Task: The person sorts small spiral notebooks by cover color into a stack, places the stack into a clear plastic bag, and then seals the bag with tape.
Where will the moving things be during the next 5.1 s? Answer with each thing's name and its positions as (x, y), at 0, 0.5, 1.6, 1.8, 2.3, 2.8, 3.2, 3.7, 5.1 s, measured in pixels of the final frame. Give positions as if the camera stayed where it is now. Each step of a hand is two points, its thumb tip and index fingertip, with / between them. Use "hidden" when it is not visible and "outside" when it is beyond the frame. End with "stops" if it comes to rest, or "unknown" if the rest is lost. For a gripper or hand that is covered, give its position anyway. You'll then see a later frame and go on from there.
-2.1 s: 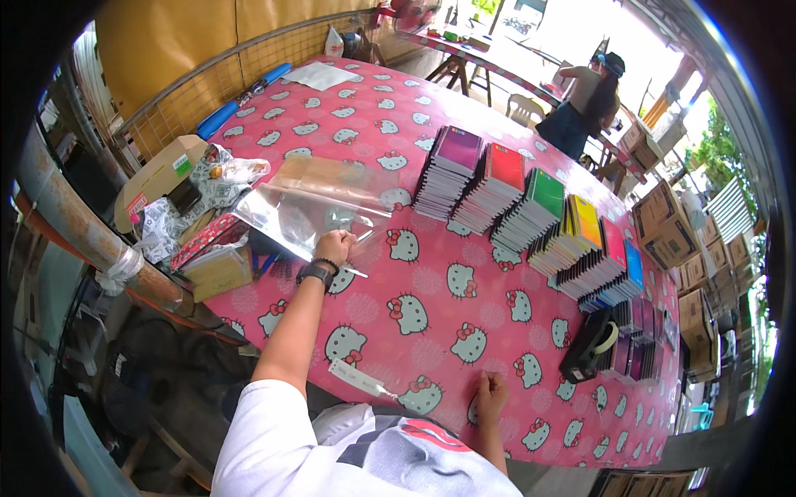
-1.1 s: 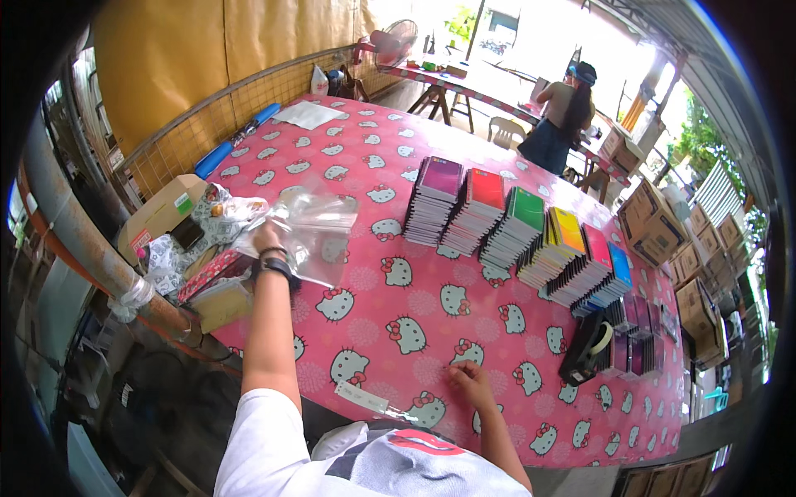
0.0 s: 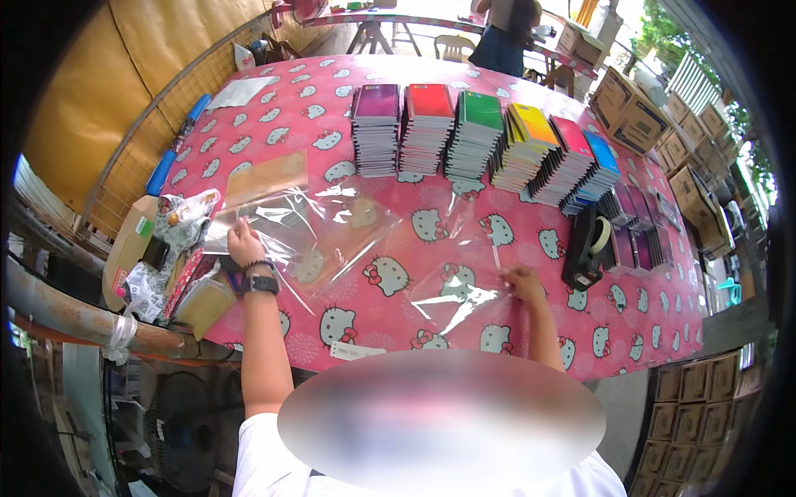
clear plastic wrapping sheet: (458, 283) (488, 273) (484, 292) (466, 286) (467, 287) (463, 288) (463, 287) (597, 245) (466, 273)
clear plastic sheet: (317, 242) (338, 230) (285, 224) (285, 224) (285, 224) (285, 224) (285, 224) (282, 229) (284, 221)
left hand: (237, 216)/(246, 220) (322, 229)/(295, 208) (393, 289)/(383, 273) (393, 280)/(384, 278) (416, 275)/(418, 281) (404, 278)/(401, 284) (418, 285)/(407, 294) (224, 242)/(230, 257) (400, 266)/(399, 250)
right hand: (502, 271)/(502, 275) (451, 289)/(466, 260) (443, 306)/(449, 291) (410, 301)/(417, 295) (428, 291)/(429, 293) (419, 308)/(423, 301) (414, 303)/(416, 299) (598, 257)/(599, 255) (387, 134)/(382, 110)

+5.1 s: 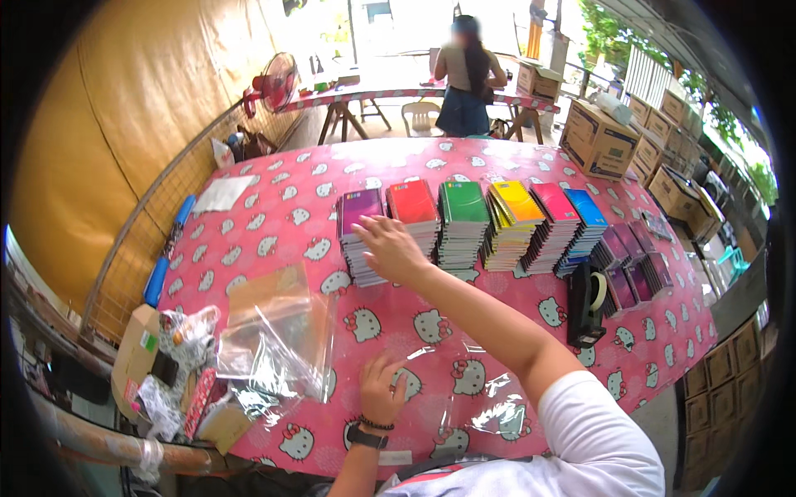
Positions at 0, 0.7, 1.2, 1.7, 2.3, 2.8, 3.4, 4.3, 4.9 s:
purple spiral notebook: (362, 207) (342, 348) (417, 374) (430, 377) (438, 394) hidden hidden hidden hidden
red spiral notebook: (413, 201) (413, 201) (438, 337) (451, 376) (461, 379) (467, 368) (478, 370) (470, 358) (467, 359)
green spiral notebook: (464, 201) (464, 201) (464, 201) (462, 198) (467, 332) (446, 382) (454, 380) (436, 407) (430, 405)
yellow spiral notebook: (516, 201) (516, 201) (516, 201) (516, 201) (516, 201) (516, 201) (516, 197) (450, 379) (447, 379)
left hand: (404, 378)/(400, 363) (328, 354)/(334, 339) (395, 359)/(408, 354) (442, 380)/(436, 371) (444, 373)/(445, 369) (438, 378)/(430, 371) (442, 368)/(436, 367) (442, 377)/(434, 368) (439, 379)/(432, 370)
right hand: (367, 250)/(358, 226) (379, 280)/(376, 248) (443, 310)/(433, 299) (446, 230)/(442, 211) (492, 305)/(481, 294) (499, 336)/(499, 327) (531, 213)/(526, 203) (554, 206)/(567, 199) (549, 210)/(567, 208)

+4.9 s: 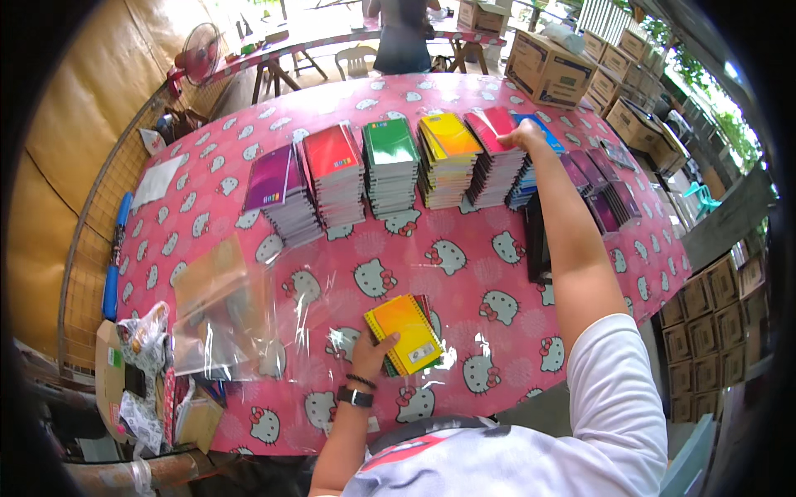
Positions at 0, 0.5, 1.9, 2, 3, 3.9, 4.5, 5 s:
yellow spiral notebook: (404, 333) (380, 325) (382, 324) (383, 324) hidden hidden hidden hidden
pink spiral notebook: (498, 125) (418, 336) (404, 302) (409, 301) hidden hidden hidden hidden
blue spiral notebook: (542, 132) (542, 132) (425, 346) (428, 349) (427, 362) (415, 371) (418, 369) (436, 363)
left hand: (395, 334)/(388, 324) (397, 329)/(390, 318) (419, 338)/(401, 307) (420, 343)/(399, 307) (419, 370)/(384, 324) (418, 372)/(389, 338) (420, 373)/(396, 339) (438, 369)/(416, 330)
right hand: (499, 138)/(520, 135) (440, 319)/(418, 312) (425, 340)/(442, 288) (428, 339)/(449, 284) (436, 365)/(433, 315) (435, 372)/(420, 326) (424, 374)/(421, 326) (466, 367)/(460, 309)

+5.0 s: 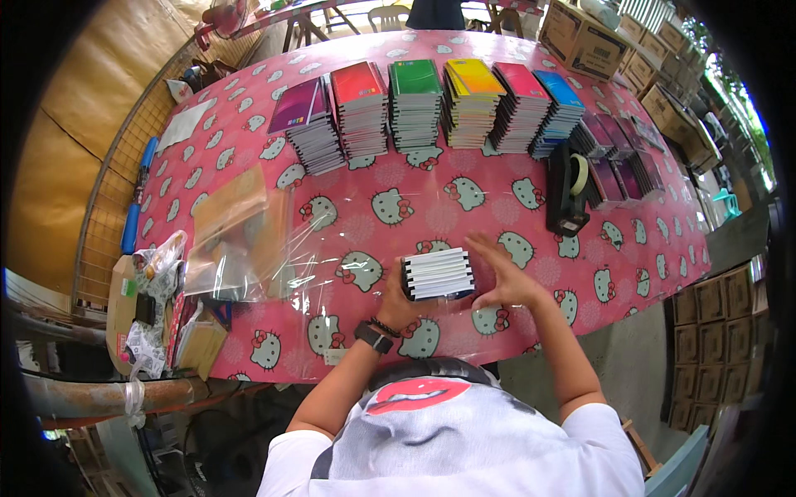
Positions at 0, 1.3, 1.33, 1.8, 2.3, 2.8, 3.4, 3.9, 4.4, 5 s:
clear plastic wrapping sheet: (425, 298) (425, 298) (425, 298) (478, 266) (462, 235) (442, 235) (449, 237) (441, 248) (444, 236) (463, 231)
blue spiral notebook: (442, 291) (450, 245) (450, 245) (454, 244) (448, 238) (454, 246) stops
left hand: (443, 300)/(424, 257) (409, 256)/(394, 234) (406, 259)/(391, 235) (422, 247)/(417, 241) (453, 249)/(429, 218) (431, 246)/(421, 229) (401, 252)/(384, 237) (425, 264)/(421, 245) (419, 225)/(403, 214) (453, 325)/(453, 321)
right hand: (473, 304)/(470, 241) (493, 253)/(503, 235) (494, 254)/(507, 235) (521, 247)/(527, 238) (447, 292)/(441, 279) (462, 256)/(463, 225) (461, 253)/(464, 222) (450, 247)/(456, 239) (447, 237)/(456, 240) (453, 232)/(456, 241)

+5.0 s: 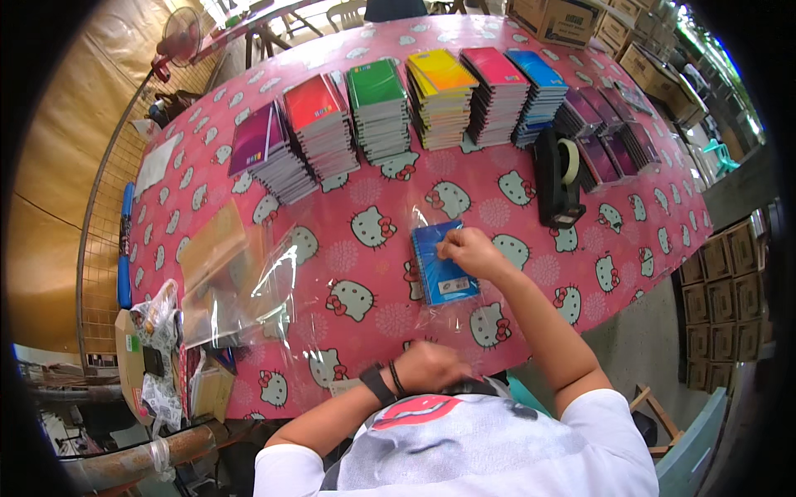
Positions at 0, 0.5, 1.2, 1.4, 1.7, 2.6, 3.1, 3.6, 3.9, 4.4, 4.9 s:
clear plastic wrapping sheet: (442, 273) (441, 263) (445, 263) (446, 261) (443, 260) (444, 259) (446, 257) (435, 265) (426, 233) (433, 270) (430, 273)
blue spiral notebook: (445, 262) (445, 259) (445, 263) (447, 260) (443, 260) (443, 258) (446, 256) (431, 255) (427, 220) (434, 258) (430, 263)
left hand: (452, 344)/(452, 339) (438, 290)/(429, 249) (446, 283)/(440, 238) (447, 280)/(444, 234) (445, 284)/(441, 234) (445, 282)/(442, 231) (446, 255)/(438, 213) (394, 293)/(400, 259) (429, 266)/(401, 216) (405, 273)/(377, 217) (401, 295)/(405, 277)
right hand: (440, 246)/(445, 253) (453, 272)/(444, 258) (443, 293)/(437, 224) (441, 301)/(430, 270) (492, 303)/(489, 303) (476, 234)/(481, 232) (462, 274)/(485, 260) (481, 292)/(473, 251) (439, 271)/(447, 218) (471, 261)/(469, 218) (484, 293)/(462, 279)

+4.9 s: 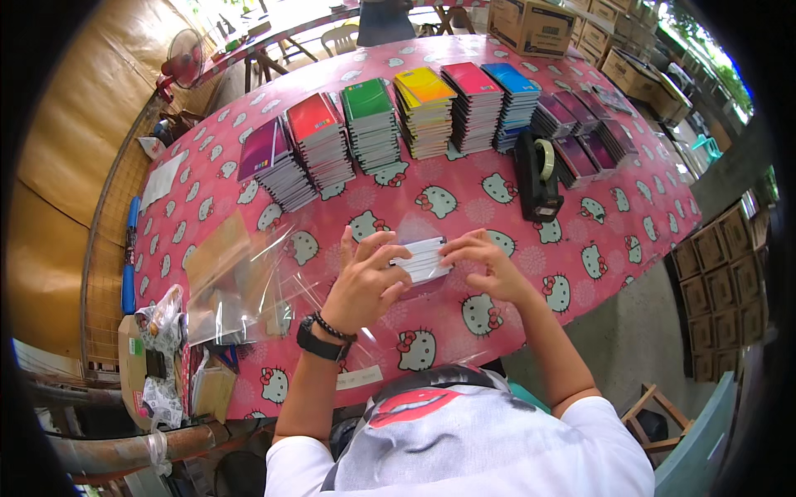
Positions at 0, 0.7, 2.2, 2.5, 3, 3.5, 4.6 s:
left hand: (395, 276)/(398, 257) (386, 294)/(382, 261) (400, 312)/(432, 274) (400, 320)/(431, 276) (426, 278)/(423, 261) (403, 233)/(395, 213) (427, 282)/(413, 250)
right hand: (472, 277)/(450, 264) (465, 294)/(430, 273) (486, 230)/(484, 233) (424, 265)/(442, 250) (439, 259)/(438, 250) (427, 229)/(422, 217) (423, 247)/(425, 239)

